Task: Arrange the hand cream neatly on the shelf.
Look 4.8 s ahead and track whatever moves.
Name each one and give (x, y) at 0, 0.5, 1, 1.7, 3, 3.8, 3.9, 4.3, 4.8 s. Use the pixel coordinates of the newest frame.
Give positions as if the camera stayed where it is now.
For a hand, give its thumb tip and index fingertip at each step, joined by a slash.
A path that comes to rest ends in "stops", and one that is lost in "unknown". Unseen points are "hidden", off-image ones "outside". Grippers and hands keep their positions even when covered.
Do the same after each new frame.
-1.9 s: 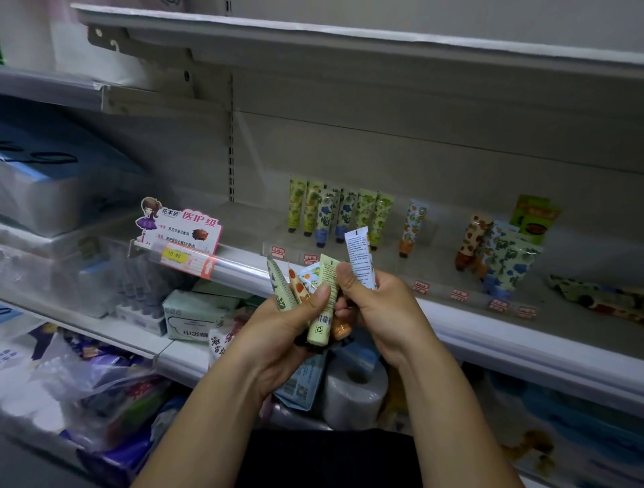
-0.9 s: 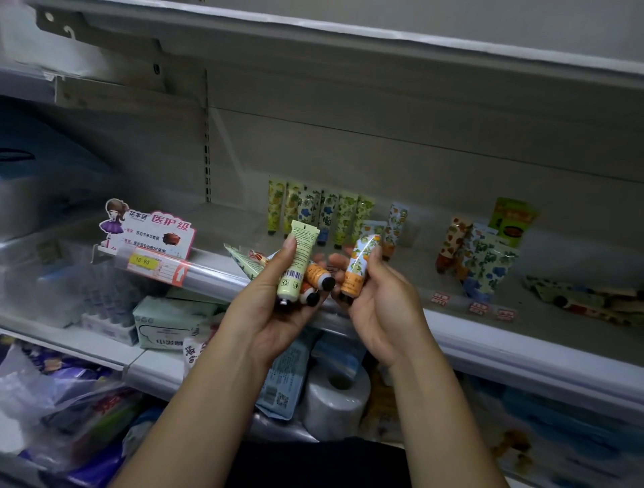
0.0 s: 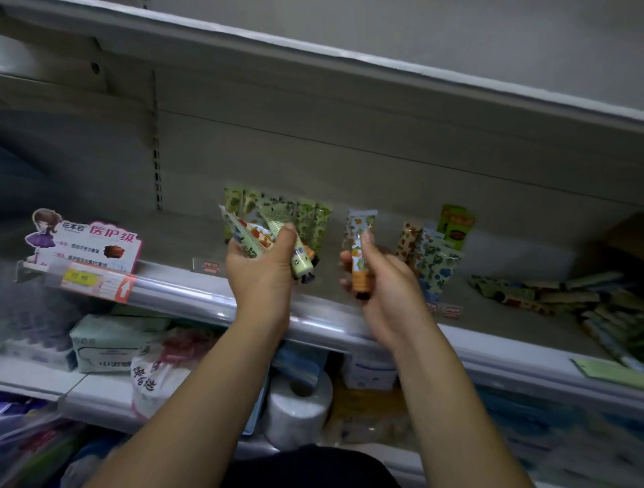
light blue hand cream tube with orange print: (360, 260) (405, 221) (377, 228) (367, 238) (371, 233) stops
light green hand cream tube: (292, 247) (326, 252) (321, 251) (323, 250) (329, 251) (361, 268) (362, 267) (375, 246) (316, 217)
light blue hand cream tube with orange print: (274, 237) (306, 238) (299, 237) (297, 235) (305, 238) (330, 244) (329, 245) (303, 243) (221, 231)
beige hand cream tube with red print: (260, 238) (299, 250) (293, 247) (293, 246) (297, 245) (316, 251) (315, 250) (291, 246) (209, 235)
pale green hand cream tube with blue flowers: (243, 235) (280, 249) (278, 249) (280, 249) (285, 247) (301, 250) (300, 249) (273, 247) (195, 239)
left hand: (293, 225)/(266, 228) (332, 241)/(309, 240) (329, 236)/(302, 238) (329, 238)/(303, 236) (334, 238)/(311, 236) (349, 254)/(328, 245) (347, 253)/(327, 244) (313, 227)/(293, 229) (229, 221)/(216, 224)
right hand: (361, 234)/(347, 244) (404, 209)/(414, 200) (388, 212)/(401, 215) (372, 222)/(378, 215) (336, 269)/(347, 269) (354, 272)/(354, 287) (354, 270)/(352, 285) (373, 253)/(366, 254) (309, 229)/(315, 237)

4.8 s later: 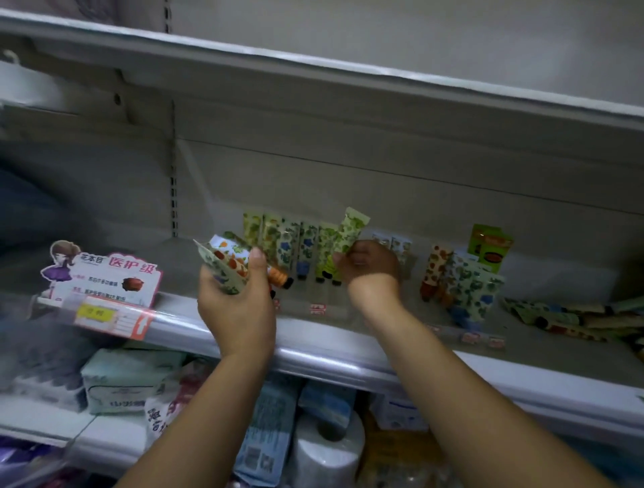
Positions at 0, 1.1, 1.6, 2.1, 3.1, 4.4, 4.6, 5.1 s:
light green hand cream tube: (342, 241) (325, 256) (328, 246) stops
light blue hand cream tube with orange print: (247, 260) (259, 270) (266, 263) (304, 270) (425, 254) (382, 265) (382, 265) (388, 258)
beige hand cream tube with red print: (234, 265) (245, 267) (250, 265) (273, 276) (321, 254) (312, 257) (312, 259) (334, 259)
pale green hand cream tube with blue flowers: (219, 269) (231, 269) (232, 264) (235, 263) (307, 253) (302, 266) (302, 267) (309, 270)
left hand: (255, 248)/(242, 252) (266, 254)/(256, 259) (271, 255)/(258, 254) (316, 265)/(314, 262) (343, 260)/(337, 264) (335, 269)/(331, 280) (335, 268)/(330, 279) (341, 272)/(337, 276)
right hand: (334, 254)/(342, 262) (323, 270)/(328, 272) (335, 270)/(338, 260) (339, 293)/(335, 281) (411, 291)/(409, 275) (383, 280)/(379, 276) (389, 282)/(382, 279) (400, 262)/(402, 258)

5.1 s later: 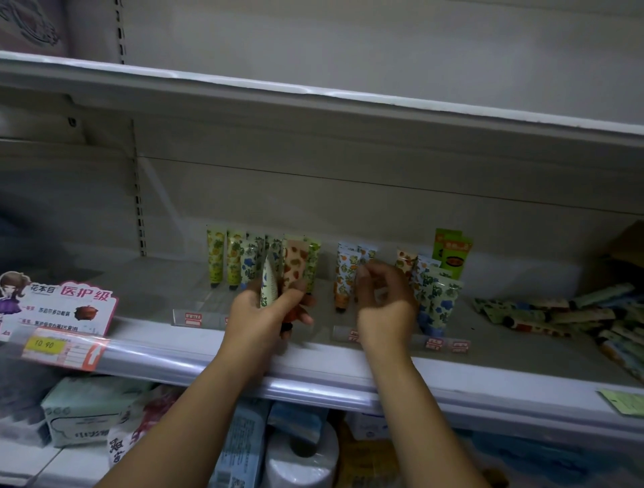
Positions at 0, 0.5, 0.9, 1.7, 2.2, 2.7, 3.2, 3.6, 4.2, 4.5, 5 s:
beige hand cream tube with red print: (294, 274) (329, 285) (333, 291) (405, 257) (394, 257) (383, 269) stops
pale green hand cream tube with blue flowers: (268, 286) (292, 292) (290, 289) (288, 288) (291, 287) (300, 287) (310, 285) (314, 282) (319, 271) (286, 269) (265, 259)
left hand: (300, 287)/(298, 290) (323, 300)/(323, 316) (325, 297)/(319, 312) (285, 277)/(307, 318) (292, 279)/(303, 314) (302, 284)/(302, 306) (313, 283)/(311, 294) (313, 281)/(315, 279) (293, 266)/(297, 288) (196, 243)/(217, 267) (195, 277)/(207, 303)
right hand: (361, 272)/(360, 269) (349, 273)/(347, 275) (347, 276)/(345, 279) (414, 211)/(417, 220) (391, 228)/(416, 235) (389, 245)/(399, 244) (386, 242)/(385, 247) (359, 223)/(359, 231) (334, 243)/(343, 250) (296, 238)/(306, 240) (275, 228)/(282, 236)

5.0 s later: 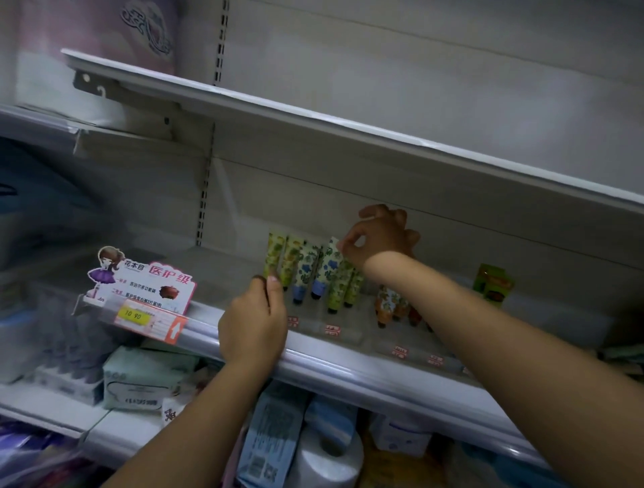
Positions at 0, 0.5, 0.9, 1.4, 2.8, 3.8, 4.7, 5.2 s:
pale green hand cream tube with blue flowers: (327, 269) (321, 275) (321, 278) stops
bunch of small green and blue hand cream tubes: hidden hidden hidden hidden outside outside outside (632, 413)
left hand: (269, 275)/(273, 300) (269, 279)/(273, 298) (269, 279)/(274, 299) (271, 279)/(275, 300) (631, 417)/(602, 404) (617, 423)/(579, 429) (565, 389)/(553, 408) (551, 388)/(550, 393)
right hand: (340, 242)/(344, 250) (328, 249)/(331, 259) (332, 250)/(333, 260) (343, 248)/(333, 251) outside outside (593, 390)/(633, 421) (609, 382)/(639, 396)

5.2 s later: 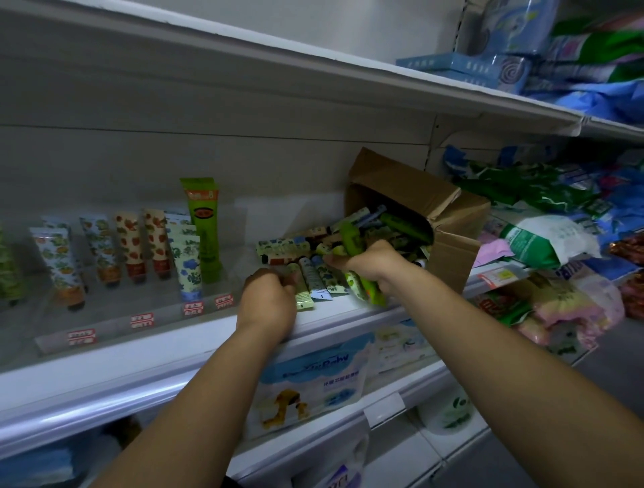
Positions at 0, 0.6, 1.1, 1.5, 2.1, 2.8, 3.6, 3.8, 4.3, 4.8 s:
large bright green tube: (361, 264) (342, 273) (331, 265) (337, 253) (191, 303) outside hidden hidden hidden hidden
bunch of small green and blue hand cream tubes: (315, 281) (305, 279) (291, 269) (292, 253) (36, 384) hidden hidden hidden hidden hidden
light blue hand cream tube with orange print: hidden hidden hidden (291, 265) hidden hidden outside outside outside outside
left hand: (285, 281)/(289, 285) (277, 260)/(283, 267) (283, 251)/(269, 256) (282, 230)/(275, 253) (118, 265)/(149, 269) outside outside outside outside outside
right hand: (323, 254)/(354, 252) (305, 254)/(333, 257) (294, 257)/(306, 263) (301, 243)/(310, 241) (137, 265)/(160, 252) outside outside outside outside outside

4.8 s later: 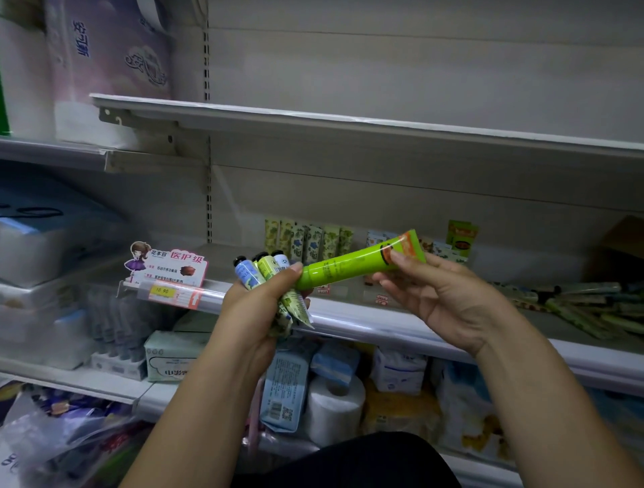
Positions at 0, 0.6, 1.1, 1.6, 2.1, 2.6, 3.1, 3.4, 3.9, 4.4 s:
large bright green tube: (360, 262) (420, 257) (504, 250) (529, 251) (482, 254) (469, 265) stops
bunch of small green and blue hand cream tubes: (272, 287) (331, 289) (390, 288) (386, 255) (386, 264) (386, 265) (387, 265) (383, 266) (367, 257) (291, 230)
light blue hand cream tube with orange print: (283, 264) (339, 267) (399, 270) (389, 236) (389, 246) (391, 249) (390, 250) (388, 250) (389, 262) (339, 229)
left hand: (301, 263)/(294, 267) (362, 273)/(345, 272) (424, 275)/(397, 269) (413, 253)/(388, 247) (410, 263)/(391, 263) (409, 267)/(392, 268) (412, 263)/(389, 261) (405, 269)/(385, 264) (388, 248)/(381, 248) (314, 217)/(305, 220)
right hand: (393, 259)/(380, 252) (408, 254)/(409, 254) (477, 262)/(483, 251) (500, 268)/(521, 258) (466, 282)/(480, 269) (457, 289)/(468, 277) (467, 286)/(471, 277) (510, 264)/(501, 270) (442, 257)/(432, 266) (348, 239)/(352, 232)

